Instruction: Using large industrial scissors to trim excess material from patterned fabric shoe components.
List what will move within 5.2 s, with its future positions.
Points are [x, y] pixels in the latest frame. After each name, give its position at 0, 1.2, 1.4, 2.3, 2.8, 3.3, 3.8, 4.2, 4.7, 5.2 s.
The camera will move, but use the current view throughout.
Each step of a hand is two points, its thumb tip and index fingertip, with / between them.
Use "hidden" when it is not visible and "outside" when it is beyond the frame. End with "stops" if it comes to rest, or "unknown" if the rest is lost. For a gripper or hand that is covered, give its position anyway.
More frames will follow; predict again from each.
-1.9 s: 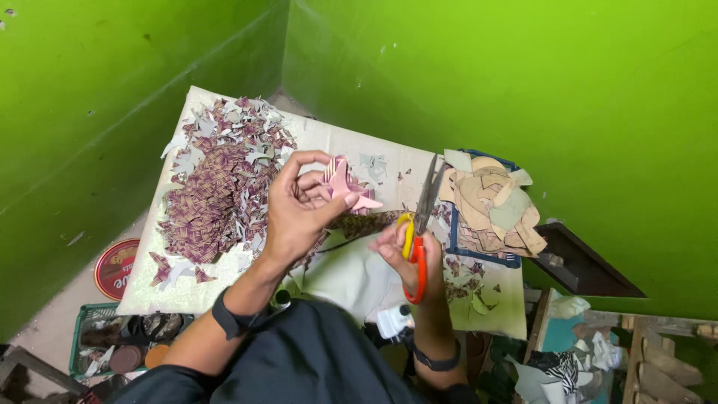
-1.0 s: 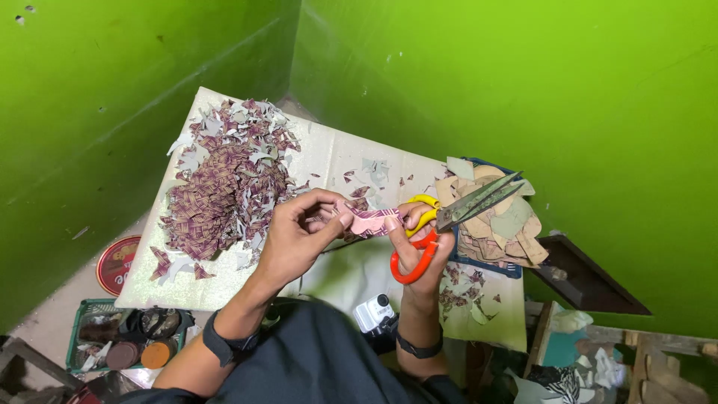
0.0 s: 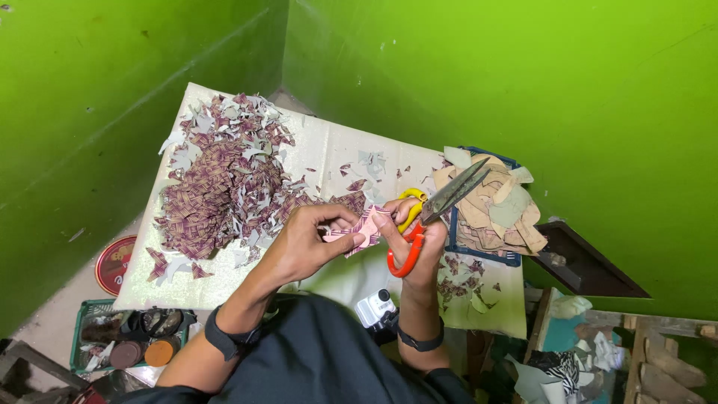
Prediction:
large scissors with orange and yellow handles: [425, 217] [424, 218] [423, 218] [428, 221] [395, 243] [387, 246] [387, 241] stops
purple patterned fabric piece with pink template: [363, 228] [367, 226] [366, 226] [373, 209] [366, 151] [379, 156] stops
left hand: [360, 238]/[358, 228] [344, 238]/[371, 213] [350, 240]/[369, 214] [357, 236]/[371, 201] [368, 190]/[348, 146] [383, 196]/[360, 153] [385, 196]/[365, 156] [387, 196]/[362, 154] stops
right hand: [378, 217]/[399, 218] [380, 221]/[400, 219] [378, 221]/[400, 220] [388, 222]/[406, 224] [394, 274]/[368, 247] [375, 268]/[388, 237] [375, 264]/[386, 232] [383, 258]/[368, 250] [383, 264]/[378, 248] [382, 267]/[371, 255]

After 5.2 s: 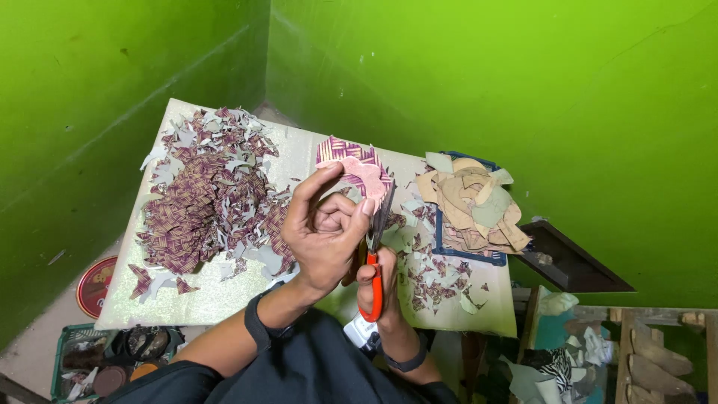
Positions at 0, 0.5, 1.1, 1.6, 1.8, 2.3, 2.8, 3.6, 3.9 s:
large scissors with orange and yellow handles: [374, 247] [373, 245] [416, 234] [408, 239] [402, 240] [397, 236] [390, 242] [352, 264] [352, 263]
purple patterned fabric piece with pink template: [358, 168] [347, 161] [362, 214] [356, 217] [352, 218] [347, 220] [328, 204] [313, 197] [317, 208]
left hand: [365, 205]/[337, 164] [355, 197]/[326, 155] [349, 242]/[355, 208] [352, 237]/[334, 182] [350, 231]/[331, 180] [345, 226]/[345, 220] [334, 213]/[333, 197] [316, 204]/[315, 190] [324, 215]/[321, 205]
right hand: [367, 275]/[357, 264] [372, 272]/[353, 261] [370, 234]/[388, 233] [364, 236]/[386, 235] [363, 235]/[383, 237] [358, 234]/[377, 236] [361, 250]/[371, 249] [351, 283]/[340, 275] [353, 285]/[338, 275]

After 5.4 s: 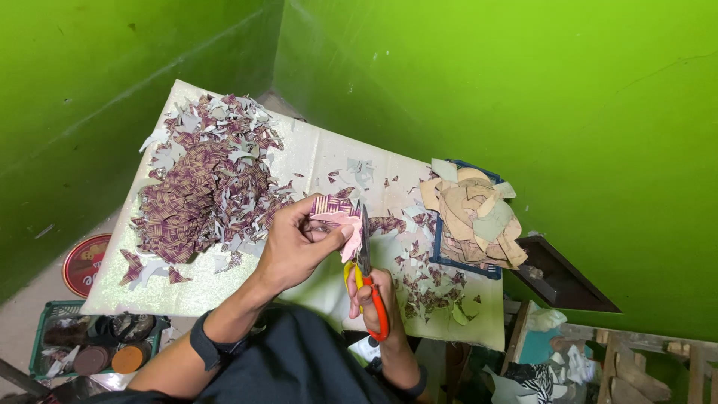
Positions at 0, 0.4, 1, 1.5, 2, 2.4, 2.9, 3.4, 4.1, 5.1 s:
large scissors with orange and yellow handles: [365, 269] [363, 271] [373, 268] [394, 260] [377, 252] [365, 271] [365, 275] [366, 274] [371, 273] [371, 270]
purple patterned fabric piece with pink template: [340, 218] [340, 222] [337, 219] [353, 242] [341, 215] [343, 213] [352, 220] [348, 220] [356, 224] [354, 221]
left hand: [347, 229]/[349, 215] [344, 234]/[348, 221] [340, 234]/[343, 225] [346, 264]/[347, 253] [337, 231]/[334, 222] [339, 227]/[336, 219] [347, 239]/[344, 229] [347, 236]/[343, 226] [354, 233]/[353, 222] [355, 229]/[357, 221]
right hand: [365, 296]/[353, 296] [365, 299]/[349, 291] [380, 288]/[353, 277] [357, 258]/[371, 259] [404, 258]/[345, 274] [369, 288]/[341, 277] [364, 298]/[346, 281] [367, 300]/[356, 292] [370, 300]/[356, 287] [364, 290]/[359, 291]

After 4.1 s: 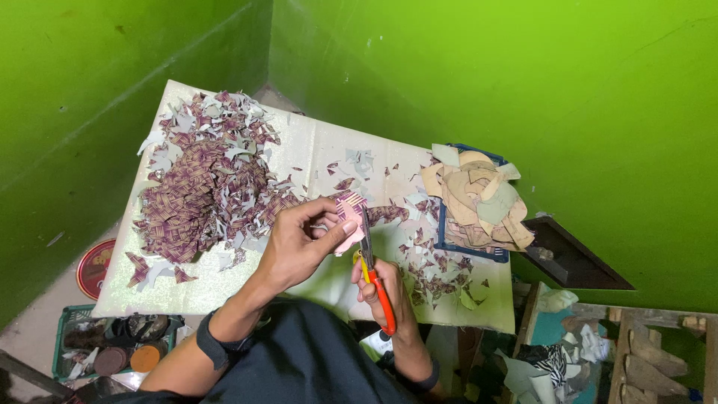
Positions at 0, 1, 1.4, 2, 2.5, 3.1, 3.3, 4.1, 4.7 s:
large scissors with orange and yellow handles: [370, 266] [370, 262] [368, 267] [370, 268] [371, 267] [372, 266] [372, 266] [387, 254] [413, 245]
purple patterned fabric piece with pink template: [351, 218] [349, 215] [350, 218] [352, 223] [356, 229] [356, 228] [354, 228] [355, 241] [364, 238]
left hand: [350, 226]/[349, 216] [350, 222]/[352, 214] [347, 224]/[349, 220] [350, 228]/[351, 226] [355, 234]/[355, 229] [353, 232]/[355, 230] [353, 232]/[356, 230] [354, 246]/[353, 239] [357, 250]/[359, 212]
right hand: [369, 293]/[357, 280] [363, 283]/[360, 284] [367, 292]/[352, 279] [370, 295]/[357, 283] [375, 296]/[357, 285] [377, 295]/[358, 286] [375, 296]/[362, 289] [376, 275]/[370, 266] [378, 248]/[393, 247]

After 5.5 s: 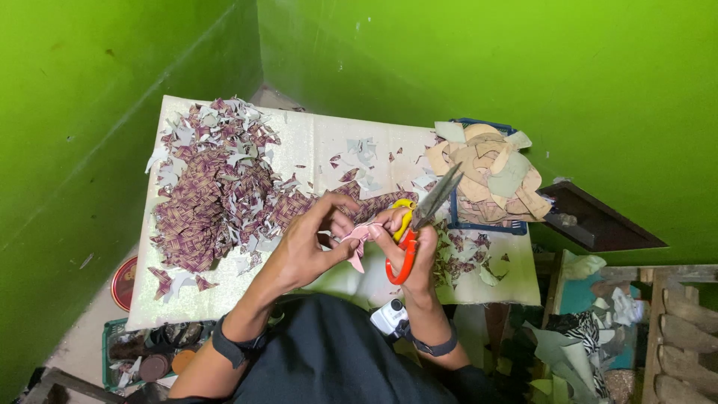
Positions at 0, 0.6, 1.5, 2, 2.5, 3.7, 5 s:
large scissors with orange and yellow handles: [414, 226] [422, 226] [380, 269] [372, 279] stops
purple patterned fabric piece with pink template: [361, 238] [359, 228] [328, 207] [334, 217] [334, 219] [338, 220] [339, 223]
left hand: [355, 246]/[355, 213] [350, 250]/[361, 221] [329, 233]/[325, 200] [333, 242]/[331, 206] [333, 244]/[335, 208] [333, 245]/[337, 210] [339, 249]/[340, 211]
right hand: [376, 229]/[392, 228] [383, 226]/[398, 226] [379, 296]/[365, 275] [370, 303]/[365, 285] [372, 301]/[364, 286] [384, 311]/[372, 292] [373, 305]/[376, 289]

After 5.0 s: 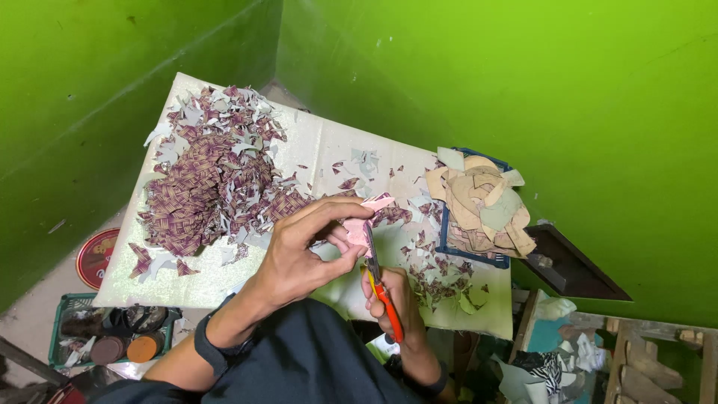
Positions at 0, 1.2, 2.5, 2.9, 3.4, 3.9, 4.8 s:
large scissors with orange and yellow handles: [377, 279] [379, 279] [436, 252] [409, 300] [396, 300] stops
purple patterned fabric piece with pink template: [362, 223] [368, 231] [361, 262] [335, 219] [347, 235] [342, 237] [342, 249]
left hand: [357, 249]/[366, 212] [366, 255]/[371, 211] [342, 288]/[381, 251] [303, 242]/[362, 212] [309, 248]/[379, 242] [307, 250]/[373, 245] [309, 264]/[370, 260]
right hand: [377, 309]/[374, 296] [371, 306]/[378, 297] [392, 257]/[407, 257] [398, 308]/[388, 307] [411, 335]/[384, 310] [406, 337]/[377, 302] [391, 316]/[395, 311]

